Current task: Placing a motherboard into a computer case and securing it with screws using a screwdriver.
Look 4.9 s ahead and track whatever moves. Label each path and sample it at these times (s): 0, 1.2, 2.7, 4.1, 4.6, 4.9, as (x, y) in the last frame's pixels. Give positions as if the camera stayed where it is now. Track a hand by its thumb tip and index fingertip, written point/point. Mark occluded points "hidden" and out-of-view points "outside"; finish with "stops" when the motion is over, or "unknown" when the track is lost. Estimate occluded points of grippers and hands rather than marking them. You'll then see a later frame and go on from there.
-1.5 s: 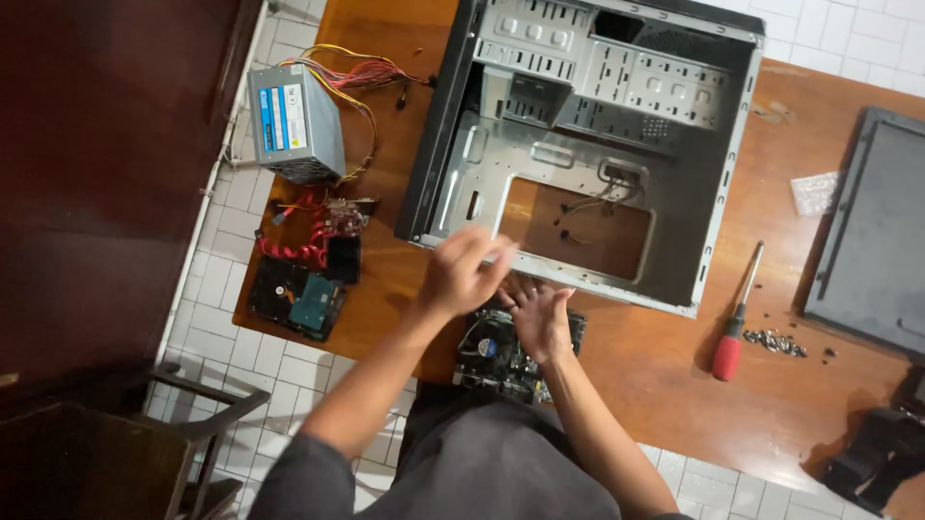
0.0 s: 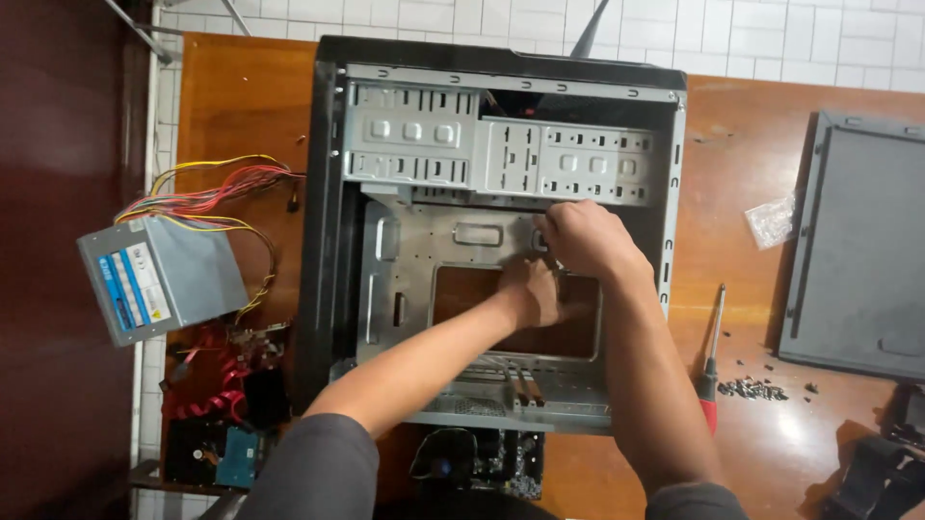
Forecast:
bundle of thin case wires: (549, 257) (518, 251) (525, 239) (520, 230) (529, 243) (531, 238)
left hand: (570, 306)/(556, 294) (477, 247)/(487, 238) (475, 242)/(487, 228) (494, 281)/(503, 241) (503, 257)/(506, 238) (495, 256)/(504, 232)
right hand: (542, 226)/(553, 240) (538, 241)/(547, 239) (542, 249)/(549, 237) (533, 269)/(545, 240) (538, 265)/(539, 250) (543, 248)/(545, 230)

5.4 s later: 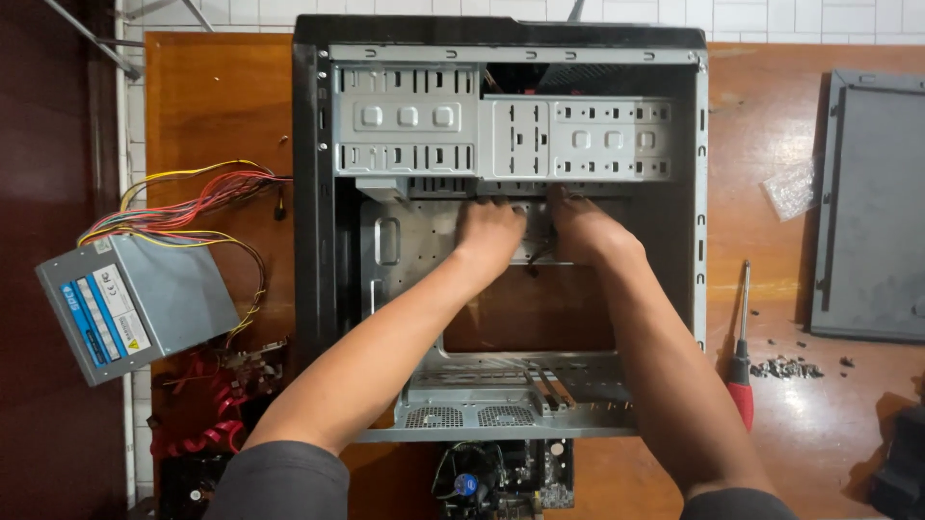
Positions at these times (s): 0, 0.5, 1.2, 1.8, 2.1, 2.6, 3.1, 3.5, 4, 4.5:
bundle of thin case wires: (541, 231) (538, 227) (517, 225) (521, 222) (522, 213) (515, 204) (516, 209) (517, 213) (526, 212) (513, 212)
left hand: (505, 226)/(510, 223) (499, 232)/(509, 212) (517, 279)/(511, 275) (525, 277)/(513, 270) (510, 249)/(507, 249) (536, 281)/(542, 214) (532, 286)/(516, 245) (528, 284)/(510, 253) (518, 282)/(511, 248) (507, 265)/(502, 254)
right hand: (564, 253)/(566, 193) (558, 246)/(561, 190) (561, 229)/(567, 230) (551, 236)/(563, 229) (548, 239)/(555, 211) (558, 213)/(561, 211) (565, 214)/(564, 218) (557, 213)/(557, 212) (546, 202)/(554, 208) (549, 202)/(560, 204)

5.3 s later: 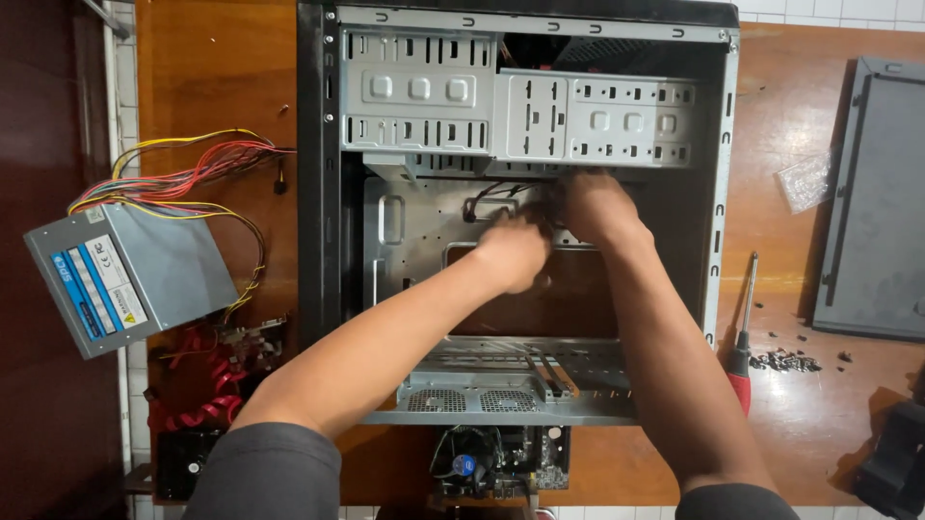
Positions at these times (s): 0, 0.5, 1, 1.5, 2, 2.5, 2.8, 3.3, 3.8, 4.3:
bundle of thin case wires: (526, 196) (538, 196) (545, 195) (551, 195) (558, 199) (559, 196) (560, 198) (560, 197) (561, 195) (547, 197)
left hand: (548, 278)/(534, 254) (554, 272)/(539, 223) (549, 272)/(540, 205) (546, 274)/(535, 218) (546, 278)/(534, 215) (527, 250)/(535, 200) (526, 253)/(534, 221) (530, 256)/(533, 228) (527, 256)/(524, 206) (533, 260)/(529, 210)
right hand: (563, 209)/(576, 208) (570, 212)/(571, 214) (572, 228)/(570, 231) (567, 242)/(576, 240) (565, 244)/(573, 238) (558, 241)/(571, 239) (560, 242)/(574, 244) (567, 250)/(580, 247) (557, 223)/(569, 219) (547, 217)/(560, 218)

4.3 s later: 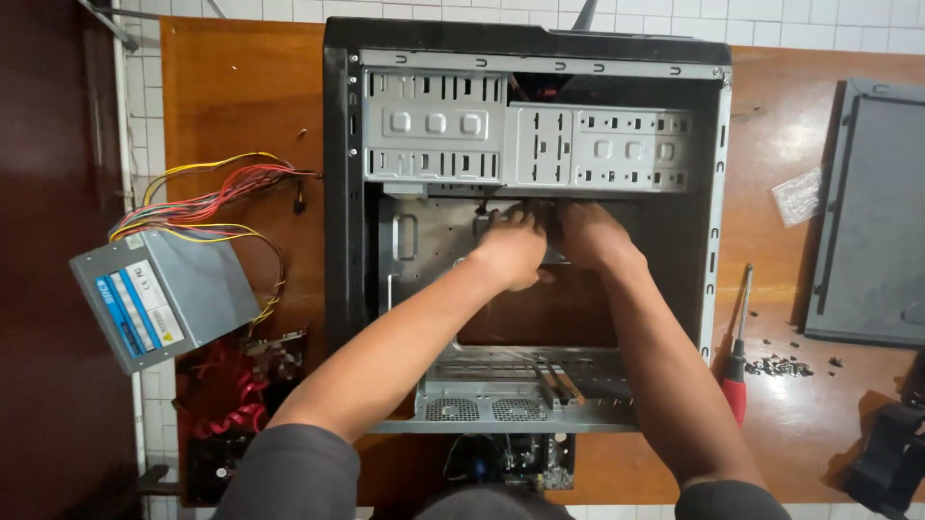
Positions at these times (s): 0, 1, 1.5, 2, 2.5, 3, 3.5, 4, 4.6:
black motherboard with CPU fan: (512, 462) (512, 462) (508, 460) (509, 478) (498, 494) outside (553, 473) (529, 315) (504, 335)
bundle of thin case wires: (552, 215) (571, 219) stops
left hand: (540, 275)/(535, 227) (536, 446)/(542, 401) (453, 461)/(432, 445) (453, 466)/(433, 446) (449, 489)/(439, 456) outside outside/(469, 497) (501, 325)/(453, 319) (482, 320)/(445, 320)
right hand: (553, 234)/(564, 234) (510, 476)/(511, 475) (562, 443)/(572, 436) (559, 469)/(570, 461) (554, 493)/(573, 498) outside (661, 416)/(672, 414) (579, 283)/(587, 286) (559, 324)/(574, 322)

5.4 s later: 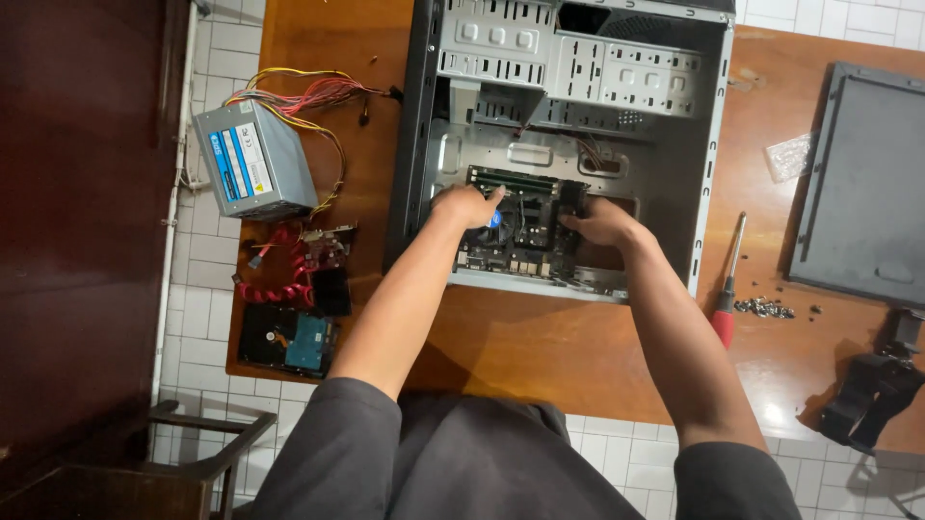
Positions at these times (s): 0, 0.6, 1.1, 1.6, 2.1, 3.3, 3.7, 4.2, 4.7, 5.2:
black motherboard with CPU fan: (523, 224) (522, 213) stops
left hand: (503, 186)/(470, 209) (546, 104)/(505, 125) (545, 140)/(524, 139) (557, 140)/(519, 161) (570, 123)/(530, 149) (567, 116)/(531, 159) (569, 117)/(536, 151) (572, 120)/(538, 148) (567, 122)/(527, 156) (569, 123)/(527, 163)
right hand: (562, 218)/(572, 220) (543, 158)/(556, 156) (529, 198)/(537, 183) (539, 192)/(545, 177) (548, 176)/(545, 179) (537, 168)/(538, 164) (544, 172)/(546, 174) (537, 165)/(535, 158) (547, 186)/(547, 180) (550, 185)/(549, 183)

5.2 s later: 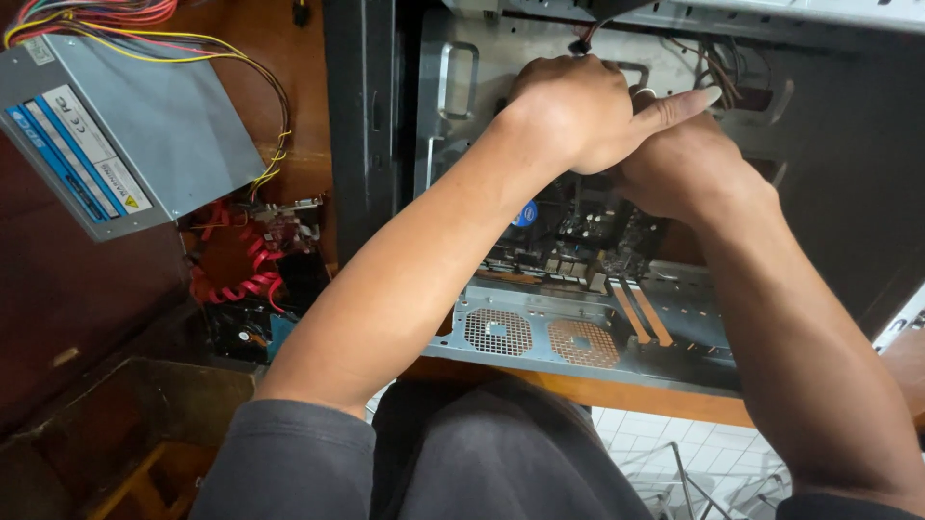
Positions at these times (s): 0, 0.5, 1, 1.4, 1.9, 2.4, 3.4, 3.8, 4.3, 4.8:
left hand: (706, 99)/(597, 134) (712, 103)/(600, 139) (715, 101)/(606, 140) (720, 100)/(612, 126) (724, 98)/(613, 113) (733, 91)/(621, 103) (718, 91)/(606, 69) (728, 86)/(612, 92) (724, 93)/(607, 99) (728, 95)/(624, 96)
right hand: (633, 172)/(632, 160) (638, 162)/(629, 154) (633, 171)/(632, 144) (644, 165)/(637, 164) (628, 156)/(626, 155) (627, 165)/(626, 166) (634, 164)/(634, 172) (630, 168)/(619, 153) (610, 172)/(613, 165) (615, 167)/(622, 176)

